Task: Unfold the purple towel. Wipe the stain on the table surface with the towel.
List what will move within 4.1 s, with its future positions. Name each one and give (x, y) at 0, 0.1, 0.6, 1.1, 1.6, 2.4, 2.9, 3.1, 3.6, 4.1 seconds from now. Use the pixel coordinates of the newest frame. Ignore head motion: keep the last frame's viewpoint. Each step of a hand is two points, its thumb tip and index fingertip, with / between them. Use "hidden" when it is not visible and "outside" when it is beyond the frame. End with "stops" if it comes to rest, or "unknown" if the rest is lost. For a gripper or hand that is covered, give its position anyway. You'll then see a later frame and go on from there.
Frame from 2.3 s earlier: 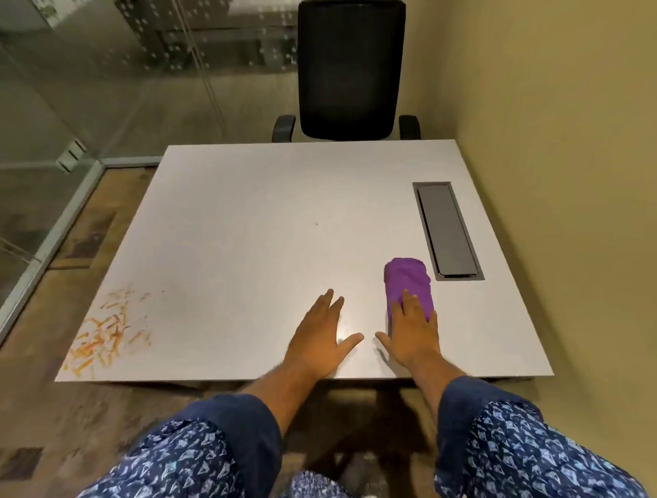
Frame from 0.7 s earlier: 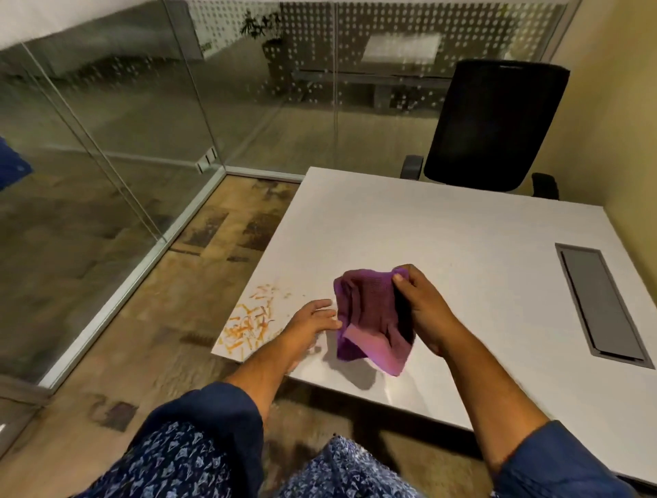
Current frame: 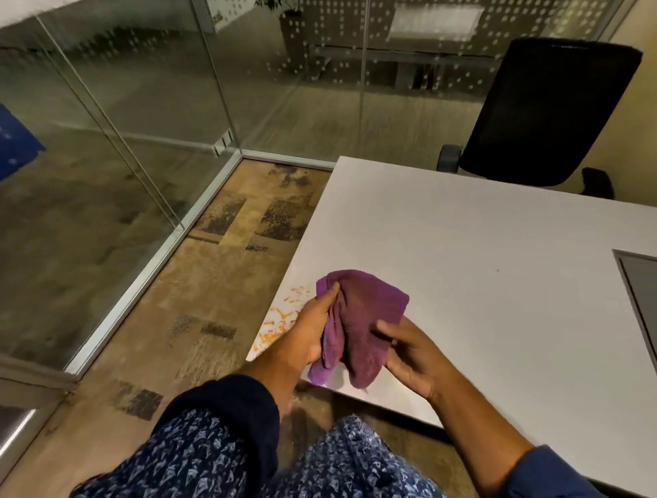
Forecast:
purple towel: (359, 323) (348, 308) (353, 296) (356, 329) (374, 346) (364, 352) (371, 355) (367, 354) (319, 342) (278, 328)
left hand: (339, 282)/(354, 296) (328, 267)/(343, 282) (293, 262)/(297, 264) (295, 258)/(296, 258) (322, 269)/(333, 257) (326, 260)/(337, 251) (325, 259)/(336, 251) (324, 259)/(335, 251) (323, 262)/(335, 257) (318, 271)/(337, 261)
right hand: (367, 327)/(354, 310) (353, 325)/(345, 307) (365, 293)/(359, 290) (358, 332)/(362, 335) (364, 354)/(371, 336) (332, 349)/(349, 339) (347, 348)/(364, 338) (345, 344)/(363, 337) (289, 340)/(311, 331) (251, 313)/(274, 312)

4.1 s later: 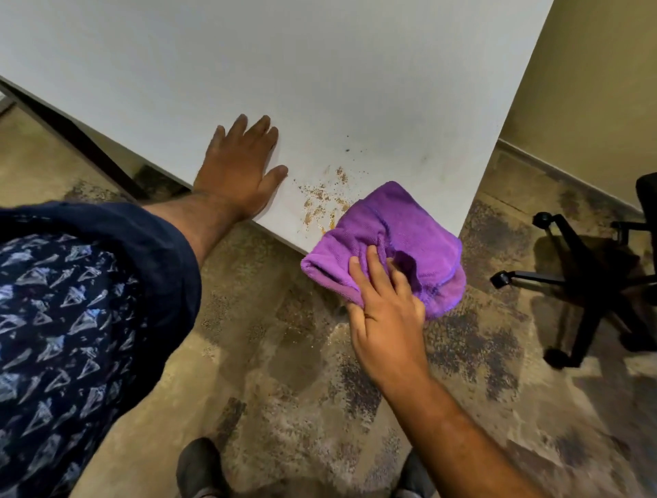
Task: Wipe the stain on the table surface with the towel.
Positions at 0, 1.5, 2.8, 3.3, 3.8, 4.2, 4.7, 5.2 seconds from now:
purple towel: (388, 252) (345, 183) (335, 173) (382, 256) (443, 167) (433, 181) (344, 247) (338, 155)
left hand: (281, 166)/(269, 128) (254, 166)/(269, 136) (268, 170)/(264, 128) (265, 166)/(273, 135) (266, 163)/(271, 131) (265, 163)/(271, 132) (262, 161)/(273, 134) (257, 164)/(265, 123)
right hand: (349, 300)/(353, 256) (309, 213)/(305, 178) (311, 195)/(293, 164) (371, 280)/(345, 250) (436, 156)/(449, 141) (413, 187)/(427, 158) (345, 235)/(328, 222) (308, 182)/(301, 143)

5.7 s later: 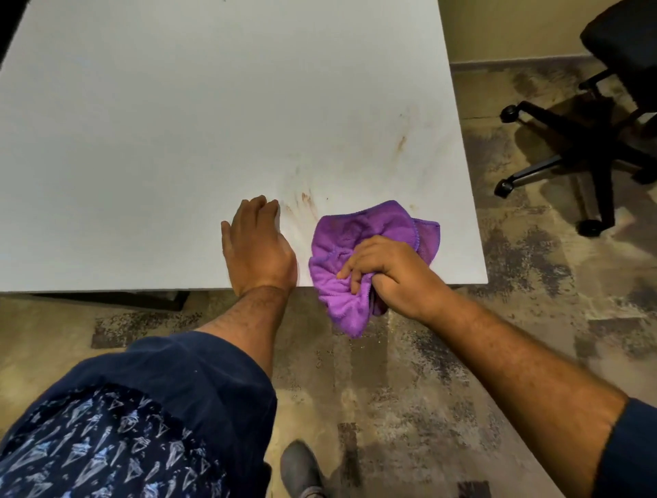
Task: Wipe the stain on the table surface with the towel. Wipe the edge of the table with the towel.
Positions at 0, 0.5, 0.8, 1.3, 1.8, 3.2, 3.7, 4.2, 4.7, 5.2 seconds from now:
purple towel: (370, 257) (480, 218) (471, 148) (407, 148) (389, 206) (355, 246) (345, 241) (427, 159) (425, 252) (463, 320)
left hand: (267, 233)/(268, 205) (290, 225)/(290, 200) (287, 222)/(284, 197) (285, 222)/(284, 200) (272, 221)/(276, 197) (255, 221)/(264, 181) (256, 219)/(266, 180) (278, 213)/(274, 181) (282, 214)/(276, 181) (349, 268)/(383, 238)
right hand: (379, 282)/(355, 291) (492, 230)/(492, 209) (453, 144)/(453, 146) (383, 148)/(389, 121) (364, 192)/(371, 180) (333, 239)/(323, 221) (302, 252)/(294, 236) (405, 143)/(421, 117) (397, 249)/(371, 225) (478, 332)/(495, 314)

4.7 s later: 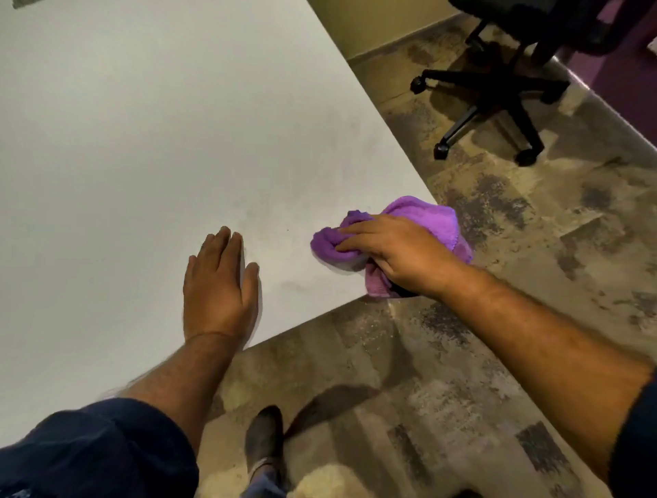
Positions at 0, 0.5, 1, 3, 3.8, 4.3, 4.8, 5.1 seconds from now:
purple towel: (398, 244) (458, 292) (444, 307) (366, 301) (452, 258) (503, 233) (484, 184) (454, 157)
left hand: (250, 264)/(231, 234) (336, 289)/(355, 247) (447, 238)/(462, 221) (436, 224)/(442, 212) (438, 217)/(414, 165) (438, 213)/(419, 160) (436, 213)/(414, 161) (421, 200)/(396, 156)
right hand: (372, 252)/(339, 239) (476, 298)/(483, 275) (459, 310)/(466, 292) (374, 307)/(383, 290) unknown

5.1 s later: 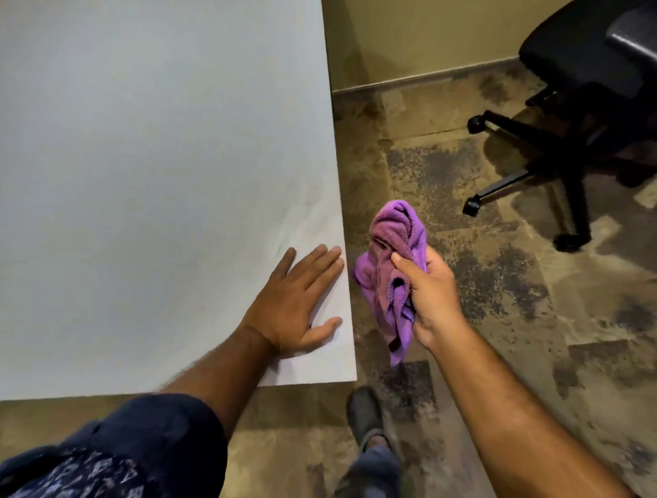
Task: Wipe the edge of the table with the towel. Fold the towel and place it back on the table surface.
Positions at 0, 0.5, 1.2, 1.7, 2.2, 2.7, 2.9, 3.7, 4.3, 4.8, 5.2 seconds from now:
purple towel: (393, 273) (408, 268) (385, 249) (346, 324) (378, 413) (355, 358) (366, 404) (481, 407) outside outside outside
left hand: (337, 308)/(333, 252) (336, 262)/(314, 227) (337, 263)/(314, 226) (319, 261)/(307, 230) (326, 261)/(310, 231) (323, 261)/(305, 233) (319, 261)/(296, 236) (413, 405)/(415, 378) unknown
right hand: (391, 257)/(391, 241) (411, 254)/(406, 244) (391, 246)/(381, 233) (365, 327)/(352, 312) (395, 403)/(378, 385) (367, 375)/(352, 353) (379, 403)/(361, 394) (509, 381)/(471, 375) outside outside outside

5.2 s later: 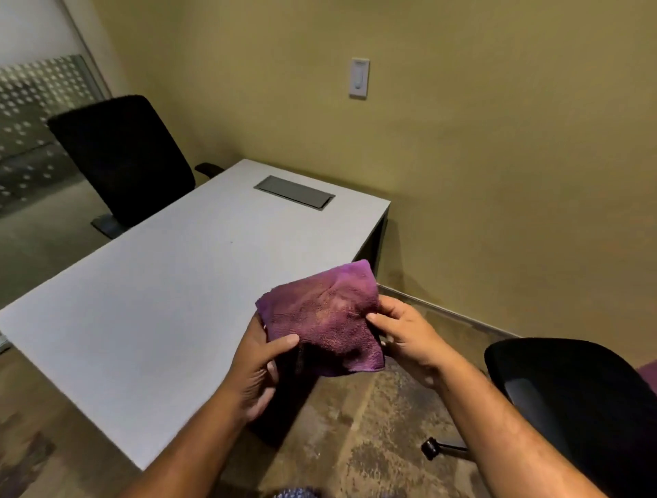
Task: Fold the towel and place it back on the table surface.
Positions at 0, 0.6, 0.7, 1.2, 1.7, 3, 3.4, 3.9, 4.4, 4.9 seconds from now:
purple towel: (323, 320) (349, 231) (352, 206) (356, 199) (335, 185) (332, 194) (330, 192) (335, 210) (327, 217) (321, 212)
left hand: (305, 344)/(299, 305) (337, 227)/(334, 217) (342, 212)/(333, 199) (318, 194)/(333, 197) (307, 182)/(314, 187) (308, 180)/(310, 188) (320, 183)/(317, 189) (318, 208)/(317, 210) (308, 220)/(309, 221) (327, 217)/(324, 217)
right hand: (363, 317)/(350, 302) (372, 203)/(358, 197) (377, 192)/(362, 180) (370, 168)/(362, 174) (344, 173)/(336, 166) (323, 184)/(319, 190) (321, 184)/(315, 182) (327, 205)/(323, 202) (320, 204)/(319, 202) (331, 210)/(325, 212)

